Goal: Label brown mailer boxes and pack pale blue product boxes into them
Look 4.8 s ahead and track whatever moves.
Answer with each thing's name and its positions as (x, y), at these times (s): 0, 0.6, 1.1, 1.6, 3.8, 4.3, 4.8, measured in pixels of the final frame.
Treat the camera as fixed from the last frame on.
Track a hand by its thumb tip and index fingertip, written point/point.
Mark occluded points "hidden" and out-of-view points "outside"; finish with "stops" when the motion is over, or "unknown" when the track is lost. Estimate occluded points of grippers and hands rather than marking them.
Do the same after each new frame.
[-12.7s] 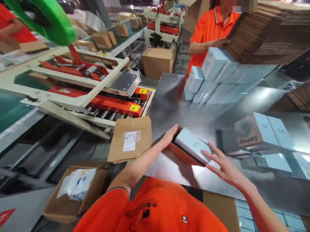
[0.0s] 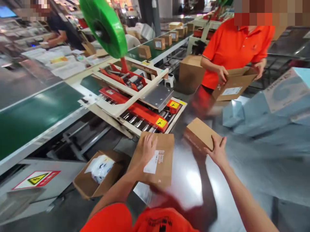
brown mailer box: (202, 136) (167, 107) hidden hidden hidden hidden hidden
brown mailer box: (154, 159) (156, 154) (173, 178) (179, 202) (230, 209) (224, 206) outside
left hand: (155, 139)/(155, 133) (139, 160)/(138, 154) (156, 186)/(162, 164) (156, 213)/(156, 185) (208, 175)/(211, 169) (217, 171)/(215, 170) unknown
right hand: (202, 145)/(211, 135) (173, 140)/(175, 131) (192, 152)/(196, 141) (187, 167)/(200, 152) outside outside outside

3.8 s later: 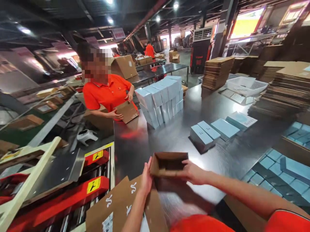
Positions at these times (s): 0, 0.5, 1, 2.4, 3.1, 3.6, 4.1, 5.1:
brown mailer box: (169, 166) (176, 167) (183, 166) (183, 165) (117, 149) (82, 164) hidden hidden
brown mailer box: (140, 206) (140, 206) (140, 206) (140, 206) (139, 202) (135, 199) (154, 190) (175, 182)
pale blue product box: (201, 138) (193, 134) (184, 167) hidden hidden hidden hidden hidden
left hand: (152, 165)/(154, 159) (156, 156)/(159, 157) unknown
right hand: (183, 171)/(179, 171) (195, 142)/(193, 133) (196, 170)/(188, 153) (190, 175)/(188, 163) (121, 150)/(124, 142) (99, 169)/(103, 159) (154, 158)/(156, 148) unknown

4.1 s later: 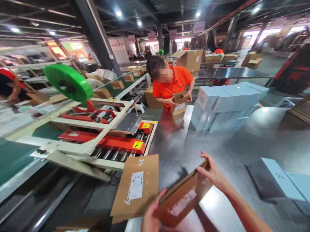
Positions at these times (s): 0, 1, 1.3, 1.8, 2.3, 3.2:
brown mailer box: (184, 195) (204, 207) (196, 166) (187, 176) (194, 177) (200, 188)
pale blue product box: (275, 180) (275, 180) (275, 180) (263, 176) (242, 151) hidden
left hand: (155, 196)/(164, 190) (191, 193)/(186, 173) (178, 178)/(178, 166) (174, 158)/(177, 154) (180, 154)/(185, 152) (203, 173)/(199, 157)

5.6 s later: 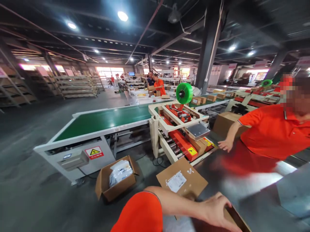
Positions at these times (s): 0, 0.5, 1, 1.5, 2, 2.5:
brown mailer box: (236, 220) outside outside outside outside hidden

